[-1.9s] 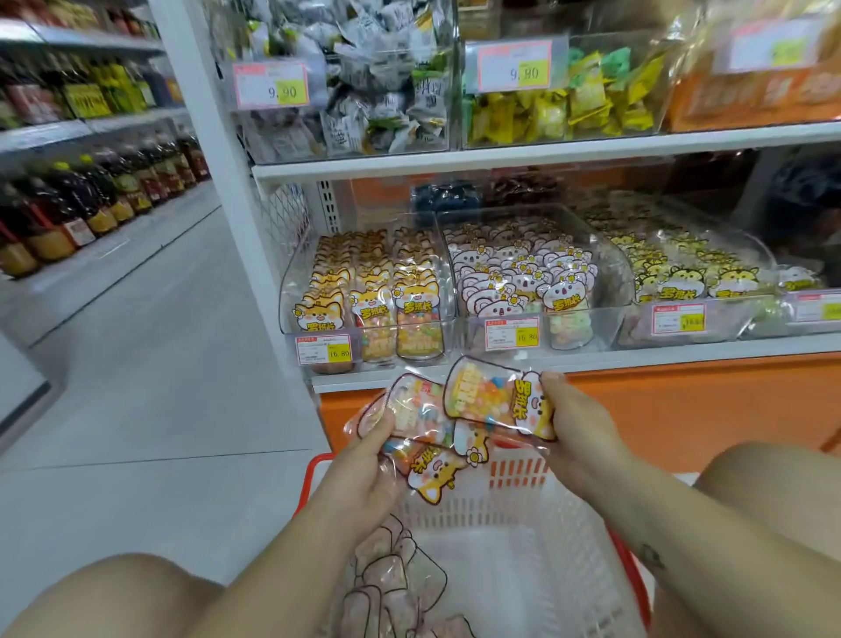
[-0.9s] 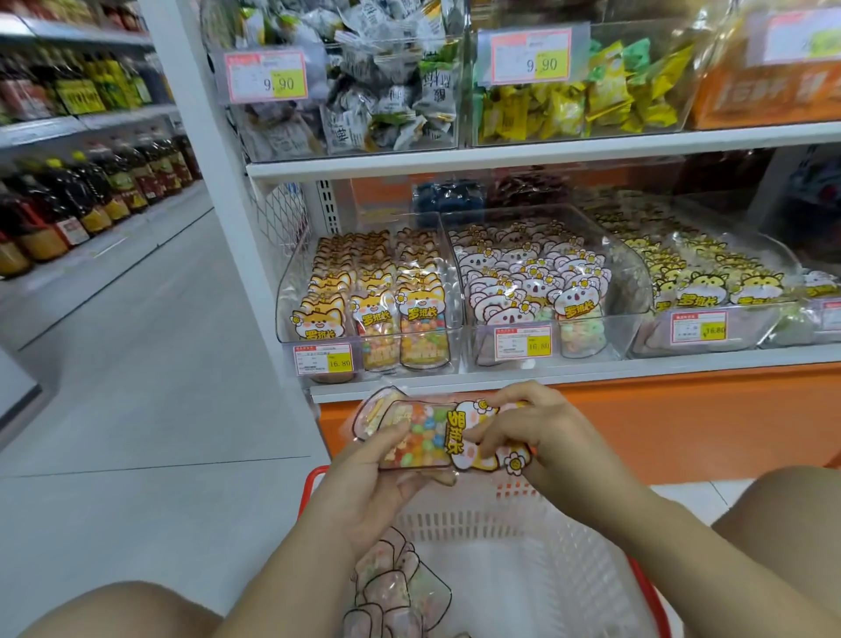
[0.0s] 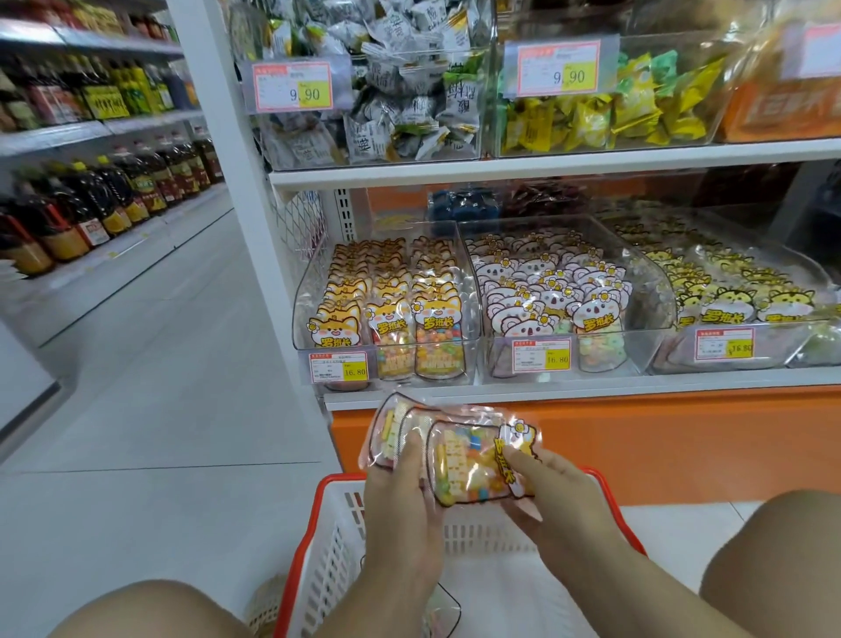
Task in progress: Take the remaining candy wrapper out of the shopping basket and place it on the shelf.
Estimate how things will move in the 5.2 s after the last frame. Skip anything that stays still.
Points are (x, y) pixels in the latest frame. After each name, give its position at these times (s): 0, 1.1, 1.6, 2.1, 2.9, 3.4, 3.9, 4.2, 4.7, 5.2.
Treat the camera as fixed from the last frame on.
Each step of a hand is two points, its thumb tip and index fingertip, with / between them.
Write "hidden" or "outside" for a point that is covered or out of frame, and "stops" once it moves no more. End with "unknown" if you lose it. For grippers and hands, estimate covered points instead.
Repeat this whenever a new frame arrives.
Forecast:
bunch of orange fox candy packets: (398, 429) (379, 347) (390, 336) (403, 316) (406, 338) (402, 353) (404, 349) (402, 341) (394, 344) (394, 344)
orange fox candy packet: (480, 459) (403, 316) (420, 294) (449, 313) (437, 316) (444, 327) (437, 323) (439, 323) (443, 336) (443, 336)
pair of white koala candy packets: (383, 637) (383, 637) (383, 637) (383, 637) (383, 637) (383, 637) (383, 637) (383, 637) (383, 637) (388, 609)
left hand: (421, 438)/(425, 422) (355, 328)/(369, 327) (387, 330)/(385, 316) (412, 337)/(420, 341) (397, 334)/(414, 298) (387, 323)/(397, 289) (390, 334)/(388, 323) (401, 336)/(399, 298) (412, 509)/(425, 499) outside/(408, 637)
right hand: (499, 456)/(506, 453) (383, 296)/(376, 281) (419, 246)/(419, 239) (437, 270)/(419, 270) (412, 341)/(433, 351) (419, 360)/(426, 368) (389, 362)/(423, 347) (402, 362)/(425, 347) (466, 514)/(455, 511) outside

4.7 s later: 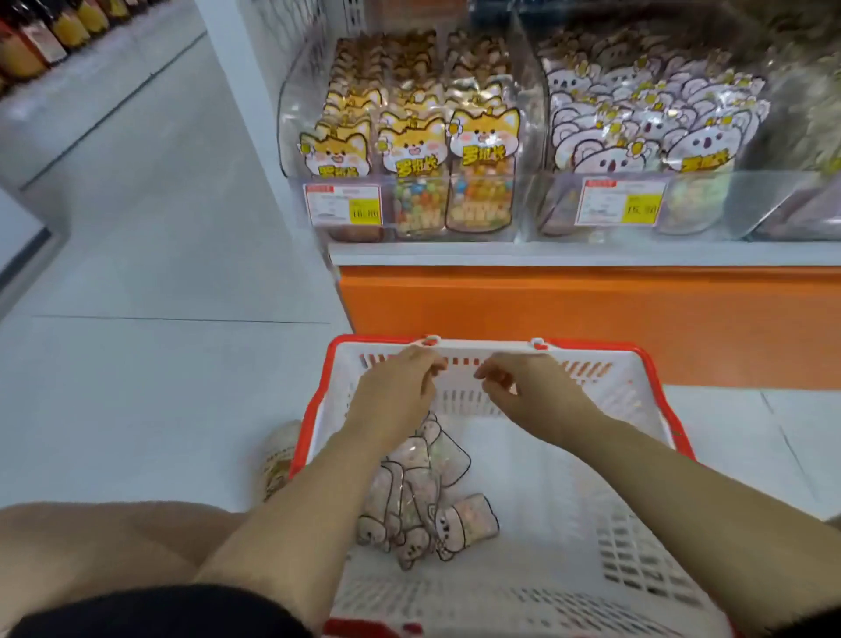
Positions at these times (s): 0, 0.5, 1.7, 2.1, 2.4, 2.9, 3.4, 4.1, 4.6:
pair of white koala candy packets: (382, 502) (398, 464) (498, 373) (604, 350) (585, 337) outside (803, 354) outside outside
white koala candy packet: (465, 525) (456, 525) (585, 378) (709, 367) (663, 344) outside outside outside outside
left hand: (429, 376)/(443, 367) (397, 509)/(416, 479) (480, 379)/(465, 368) (570, 383)/(547, 358) (555, 383)/(550, 328) (680, 313)/(623, 271) (611, 315)/(588, 284) (688, 76)/(636, 26) (759, 143)/(728, 89)
right hand: (489, 384)/(476, 381) (480, 523)/(461, 501) (571, 342)/(560, 359) (628, 309)/(577, 300) (578, 341)/(580, 314) (717, 298)/(626, 291) (774, 290)/(742, 290) outside outside

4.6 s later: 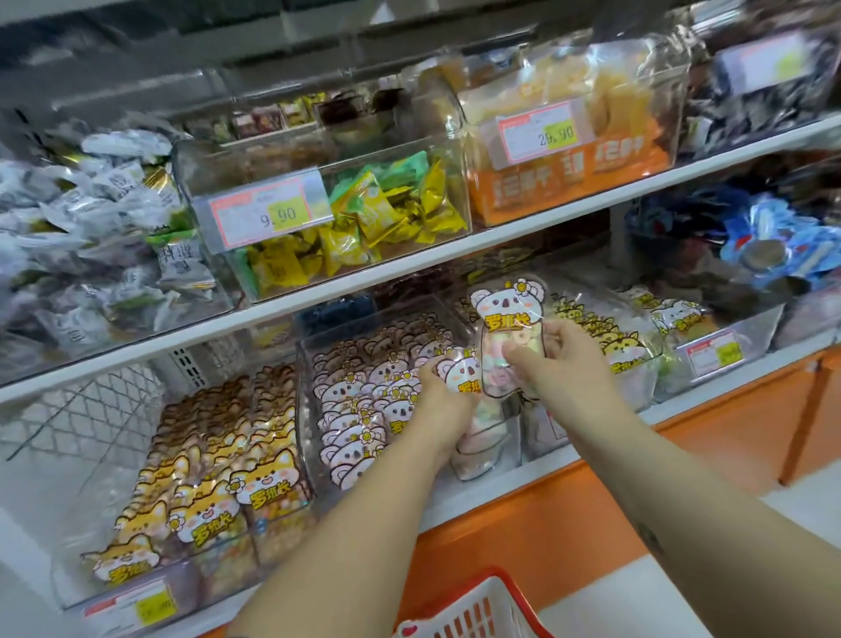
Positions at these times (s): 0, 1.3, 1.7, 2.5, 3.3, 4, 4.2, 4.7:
pair of white koala candy packets: (470, 401) (444, 415) (444, 415) (449, 419) (465, 418) (470, 424) (476, 427) (476, 427)
white koala candy packet: (510, 335) (407, 382) (410, 413) (429, 435) (421, 447) (420, 442) (416, 441) (407, 437)
left hand: (480, 401)/(448, 366) (405, 421)/(391, 382) (383, 452)/(380, 418) (430, 441)/(411, 419) (436, 420)/(414, 421) (424, 393)/(433, 371) (407, 465)/(423, 448) outside
right hand: (499, 344)/(513, 335) (414, 397)/(415, 362) (425, 424)/(428, 402) (448, 407)/(478, 425) (447, 437)/(469, 439) (466, 455)/(472, 440) (453, 492)/(450, 470) outside

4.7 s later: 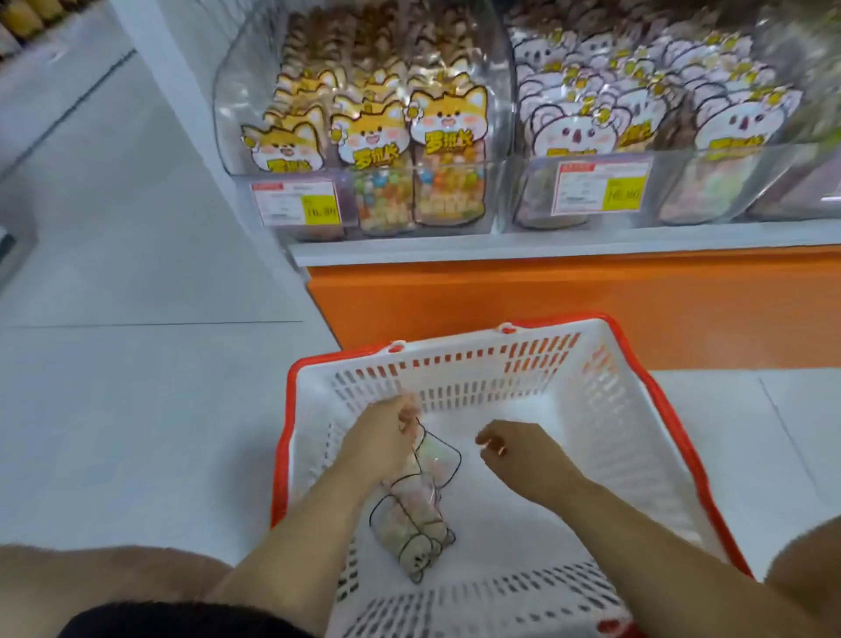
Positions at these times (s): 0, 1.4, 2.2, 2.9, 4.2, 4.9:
small bunch of white koala candy packets: (423, 516) (467, 386) outside outside (730, 24) (674, 101)
white koala candy packet: (403, 537) (448, 397) outside (753, 223) outside outside
left hand: (407, 431)/(417, 431) (455, 421)/(441, 385) (639, 280)/(730, 221) (668, 236)/(653, 200) (604, 20)/outside (611, 28)/outside
right hand: (482, 456)/(476, 449) (537, 389)/(532, 403) (741, 198)/(737, 196) (699, 177)/(689, 126) (708, 40)/(720, 34) (628, 149)/outside

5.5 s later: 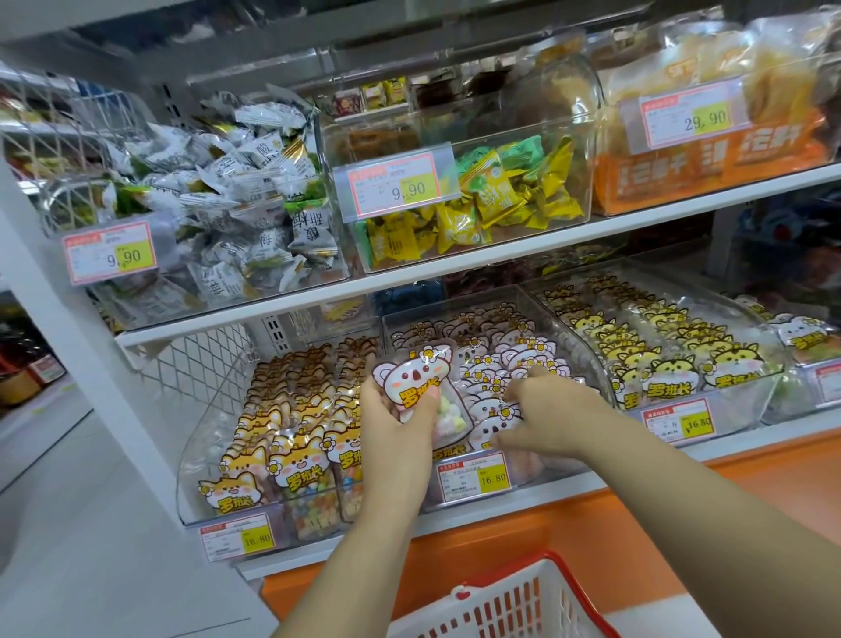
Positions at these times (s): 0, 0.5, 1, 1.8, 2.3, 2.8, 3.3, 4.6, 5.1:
small bunch of white koala candy packets: (499, 434) (517, 421) (515, 430) (512, 445) stops
white koala candy packet: (424, 395) (453, 397) (560, 378) (570, 404) (568, 423) stops
left hand: (433, 389)/(405, 367) (461, 396)/(439, 370) (561, 387)/(540, 358) (560, 386)/(551, 362) (547, 390)/(547, 378) (553, 406)/(542, 382) (543, 381)/(549, 384) (531, 386)/(521, 392) (558, 405)/(534, 393)
right hand: (496, 440)/(511, 402) (511, 422)/(504, 384) (555, 376)/(563, 348) (572, 388)/(574, 363) (575, 403)/(577, 391) (580, 396)/(572, 393) (592, 406)/(585, 401) (587, 410)/(569, 383) (598, 416)/(587, 393)

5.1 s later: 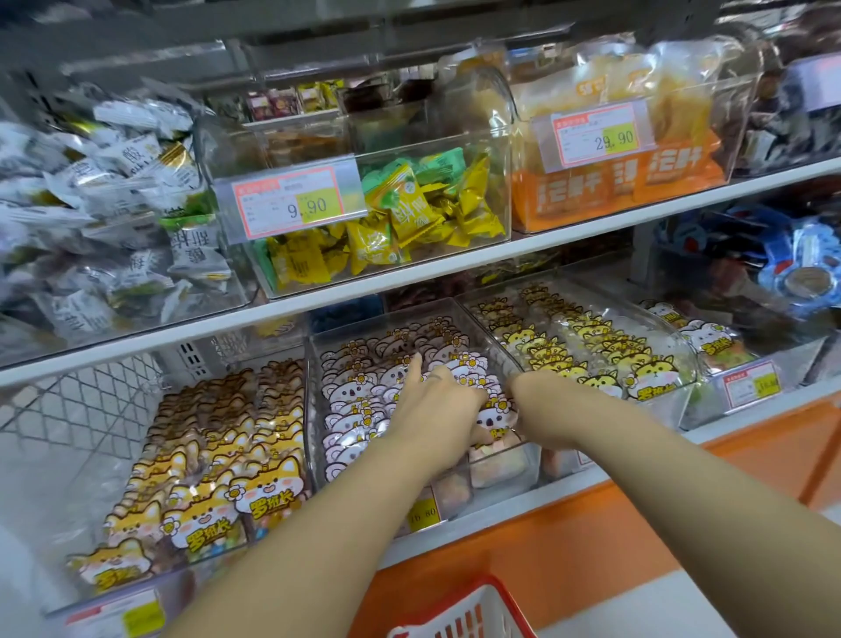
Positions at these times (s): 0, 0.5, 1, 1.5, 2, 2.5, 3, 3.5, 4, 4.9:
left hand: (490, 428)/(466, 417) (502, 441)/(488, 421) (488, 431)/(488, 429) (446, 521)/(465, 493) outside outside outside outside outside outside
right hand: (530, 436)/(520, 412) (535, 435)/(534, 428) (519, 428)/(511, 428) (462, 499)/(451, 473) outside outside outside outside outside outside/(403, 608)

